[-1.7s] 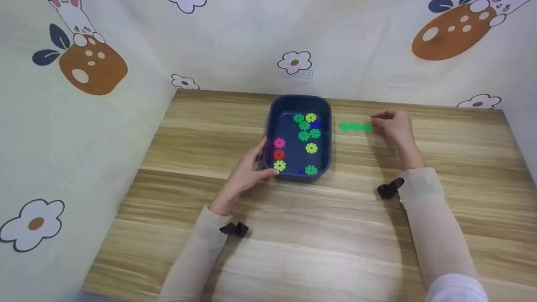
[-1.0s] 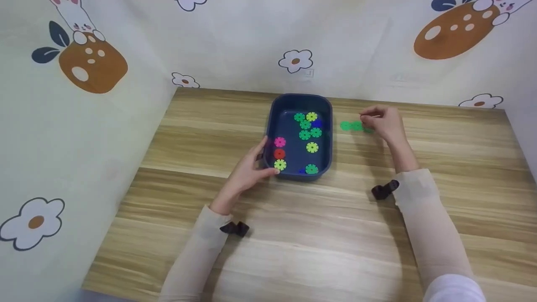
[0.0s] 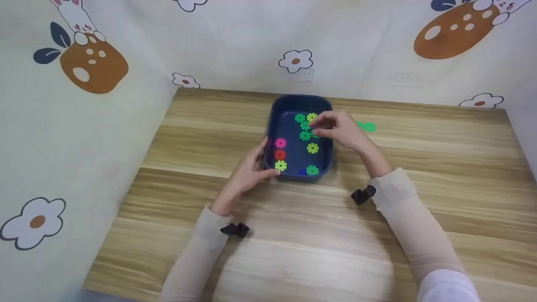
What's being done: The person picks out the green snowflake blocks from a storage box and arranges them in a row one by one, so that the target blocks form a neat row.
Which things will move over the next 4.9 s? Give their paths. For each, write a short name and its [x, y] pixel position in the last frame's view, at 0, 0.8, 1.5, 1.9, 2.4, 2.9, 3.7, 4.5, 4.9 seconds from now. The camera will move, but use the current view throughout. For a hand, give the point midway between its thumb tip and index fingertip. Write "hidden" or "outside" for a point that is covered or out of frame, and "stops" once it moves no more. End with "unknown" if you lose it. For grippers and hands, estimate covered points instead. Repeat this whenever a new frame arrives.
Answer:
green snowflake block: [312, 170] [306, 164] [301, 159] [297, 156] [295, 144] [305, 126] [343, 108] [374, 109] [384, 120]
right hand: [308, 131] [305, 174] [293, 162] [290, 158] [288, 143] [302, 124] [341, 107] [373, 108] [384, 118]

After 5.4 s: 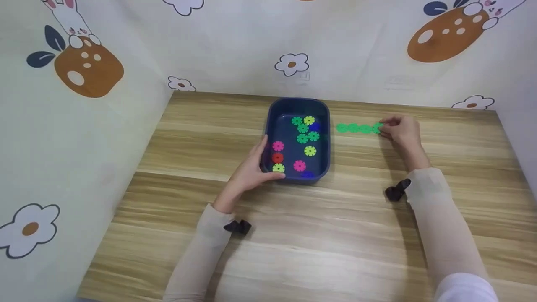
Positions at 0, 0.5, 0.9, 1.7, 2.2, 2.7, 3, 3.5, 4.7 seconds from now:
green snowflake block: [297, 121] [297, 121] [297, 121] [297, 121] [297, 121] [297, 121] [297, 121] [297, 121] [293, 138]
right hand: [377, 128] [377, 127] [375, 124] [360, 114] [340, 109] [315, 110] [301, 112] [292, 114] [289, 140]

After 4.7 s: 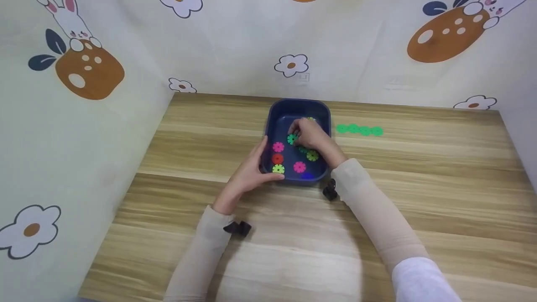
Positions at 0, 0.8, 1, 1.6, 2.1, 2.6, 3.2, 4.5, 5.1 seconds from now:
green snowflake block: [293, 139] [287, 131] [286, 128] [313, 115] [354, 111] [381, 115] [392, 127] [390, 132] [390, 132]
right hand: [289, 141] [285, 128] [286, 125] [313, 113] [354, 111] [382, 115] [391, 127] [390, 128] [362, 113]

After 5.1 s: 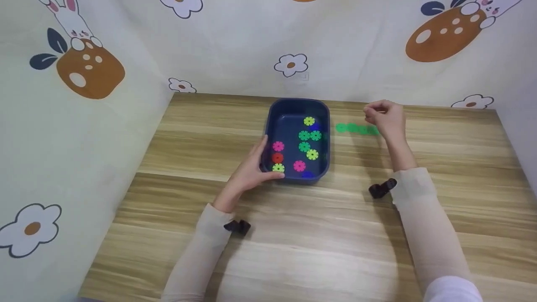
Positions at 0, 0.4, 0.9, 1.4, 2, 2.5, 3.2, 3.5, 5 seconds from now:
green snowflake block: [304, 135] [304, 135] [304, 135] [296, 139] [287, 150] [286, 146] [285, 145] [284, 142] [325, 112]
right hand: [361, 111] [332, 107] [297, 118] [289, 140] [286, 150] [285, 143] [283, 141] [282, 139] [325, 110]

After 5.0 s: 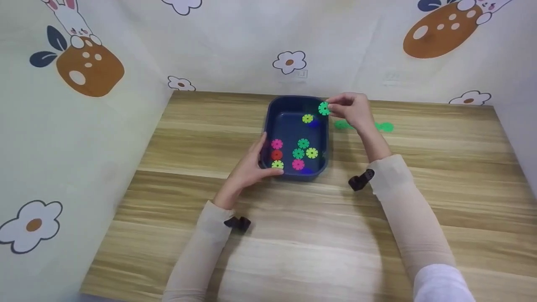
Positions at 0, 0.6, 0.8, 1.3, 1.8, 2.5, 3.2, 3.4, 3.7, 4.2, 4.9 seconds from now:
green snowflake block: [324, 108] [353, 104] [363, 104] [387, 108] [397, 115] [399, 125] stops
right hand: [324, 106] [353, 103] [364, 102] [388, 107] [398, 115] [399, 124] [400, 122] [397, 119] [389, 115] [365, 112] [324, 119]

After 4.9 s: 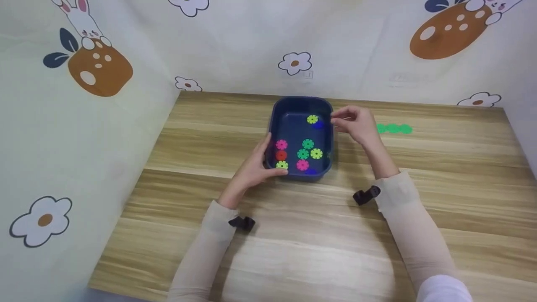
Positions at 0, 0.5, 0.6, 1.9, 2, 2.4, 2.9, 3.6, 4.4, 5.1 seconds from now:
green snowflake block: [303, 154] [303, 154] [303, 154] [287, 158] [287, 158] [294, 146] [331, 117] [402, 110] [419, 129] [417, 130]
right hand: [329, 120] [294, 140] [292, 144] [285, 158] [286, 156] [293, 144] [330, 117] [402, 111] [417, 128] [414, 126]

